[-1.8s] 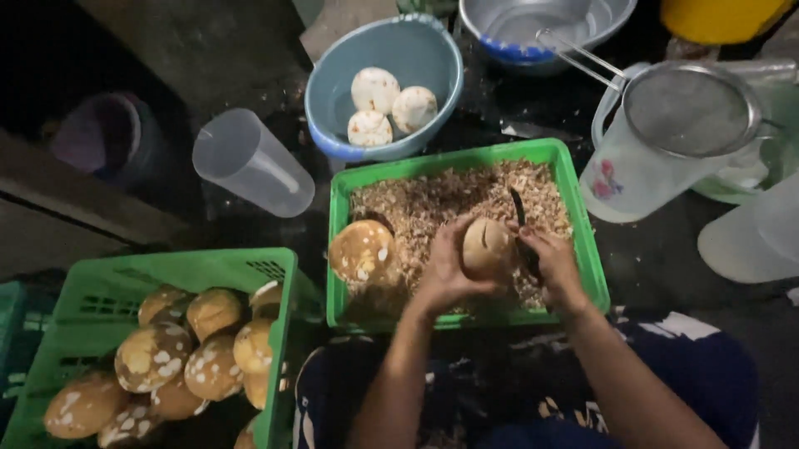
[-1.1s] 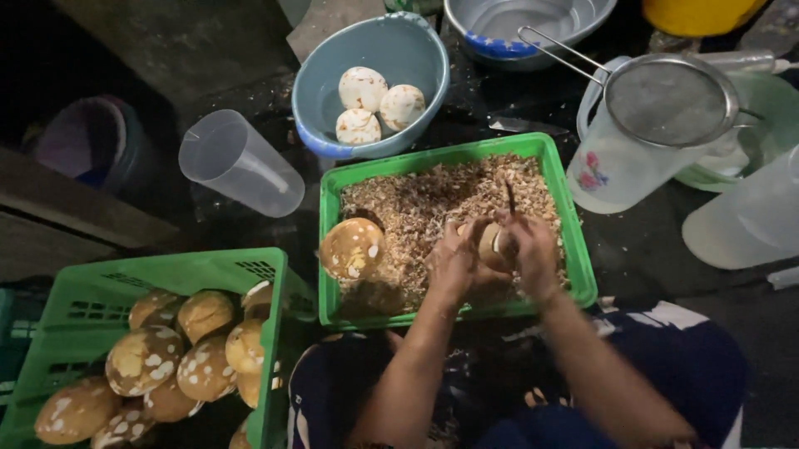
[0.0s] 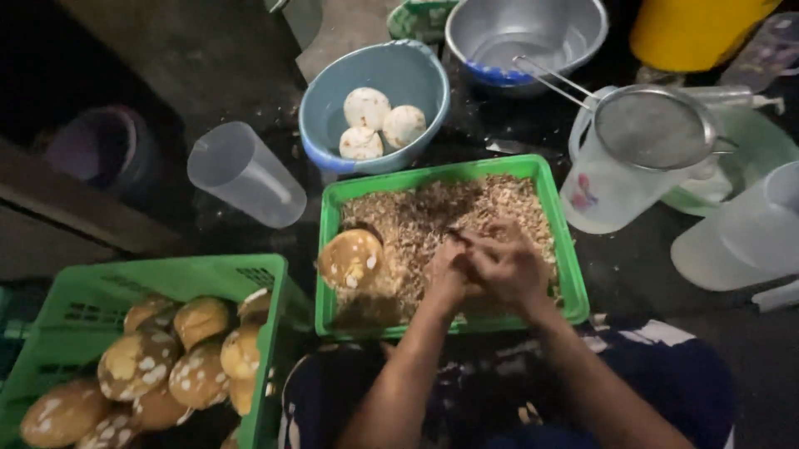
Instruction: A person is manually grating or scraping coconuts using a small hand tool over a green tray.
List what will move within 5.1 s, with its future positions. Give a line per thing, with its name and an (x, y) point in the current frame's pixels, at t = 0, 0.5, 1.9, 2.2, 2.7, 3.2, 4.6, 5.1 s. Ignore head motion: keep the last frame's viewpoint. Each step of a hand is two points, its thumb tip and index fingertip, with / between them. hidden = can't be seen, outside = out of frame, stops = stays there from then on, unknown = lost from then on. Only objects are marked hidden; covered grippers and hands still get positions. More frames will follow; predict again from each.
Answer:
tan coconut: (484, 259) (490, 259) (477, 235) (487, 245) (488, 243) (489, 250) (485, 257) (483, 253)
black-handled knife: (468, 243) hidden (512, 219) (509, 226) hidden hidden (461, 262) (493, 209)
left hand: (501, 282)/(474, 234) (504, 275)/(473, 236) (509, 265)/(461, 204) (510, 283)/(460, 228) (505, 278)/(483, 226) (503, 286)/(482, 238) (489, 279)/(470, 230) (498, 277)/(472, 227)
right hand: (476, 246)/(478, 236) (497, 251)/(497, 237) (503, 216)/(503, 213) (503, 238)/(508, 226) (497, 242)/(503, 223) (488, 240)/(490, 235) (480, 256)/(487, 241) (492, 220)/(506, 217)

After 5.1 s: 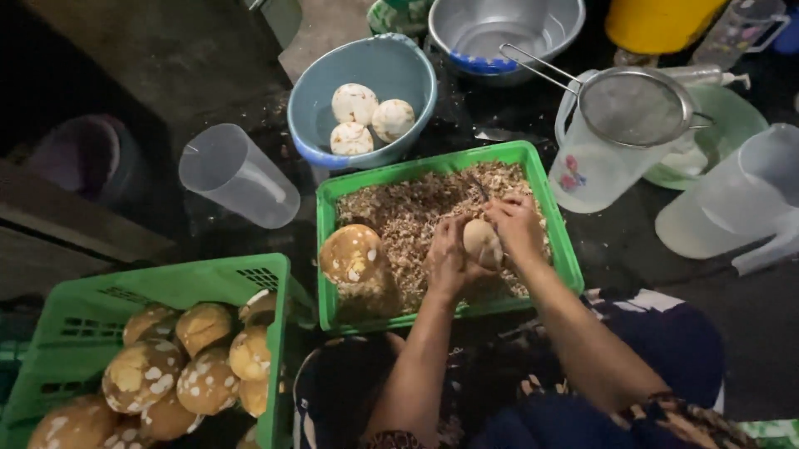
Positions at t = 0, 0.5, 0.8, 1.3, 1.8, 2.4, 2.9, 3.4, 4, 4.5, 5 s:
black-handled knife: (489, 202) (497, 213) (494, 208) (489, 200) (483, 191) (498, 215) (504, 217) (513, 223) (498, 222) (469, 234) (483, 213)
left hand: (497, 268)/(469, 221) (500, 274)/(468, 212) (498, 257)/(459, 209) (492, 266)/(466, 215) (499, 274)/(462, 216) (501, 280)/(464, 222) (493, 268)/(452, 213) (506, 273)/(458, 220) (505, 275)/(478, 221) (486, 276)/(470, 249) (499, 280)/(470, 221)
right hand: (489, 213)/(502, 209) (491, 239)/(496, 222) (495, 219)/(518, 201) (481, 244)/(477, 228) (483, 210)/(499, 206) (486, 220)/(492, 216) (496, 211)/(495, 216) (508, 217)/(508, 223) (492, 222)/(500, 213) (486, 218)/(498, 198) (488, 219)/(487, 216)

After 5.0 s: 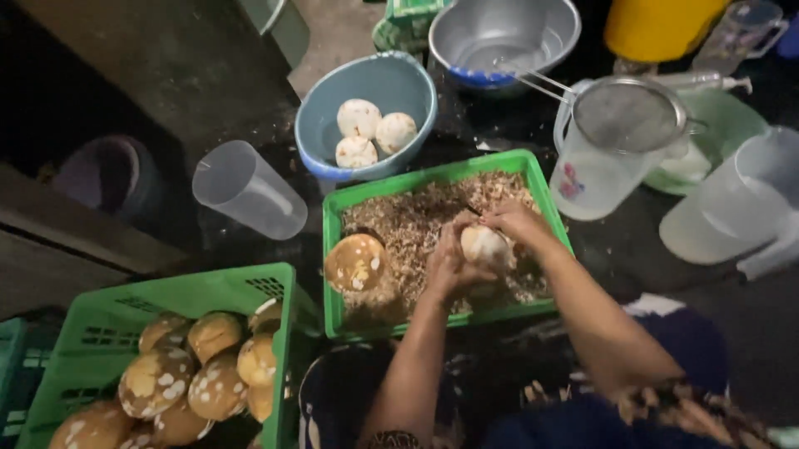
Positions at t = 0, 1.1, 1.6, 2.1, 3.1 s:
black-handled knife: (479, 215) (452, 235) (521, 226) (544, 255) (544, 255)
left hand: (496, 281)/(466, 223) (486, 275)/(467, 230) (503, 266)/(466, 228) (477, 236)/(468, 227) (495, 295)/(463, 227)
right hand: (484, 221)/(484, 218) (469, 242)/(469, 233) (516, 238)/(519, 234) (591, 242)/(588, 241) (743, 335)/(758, 326)

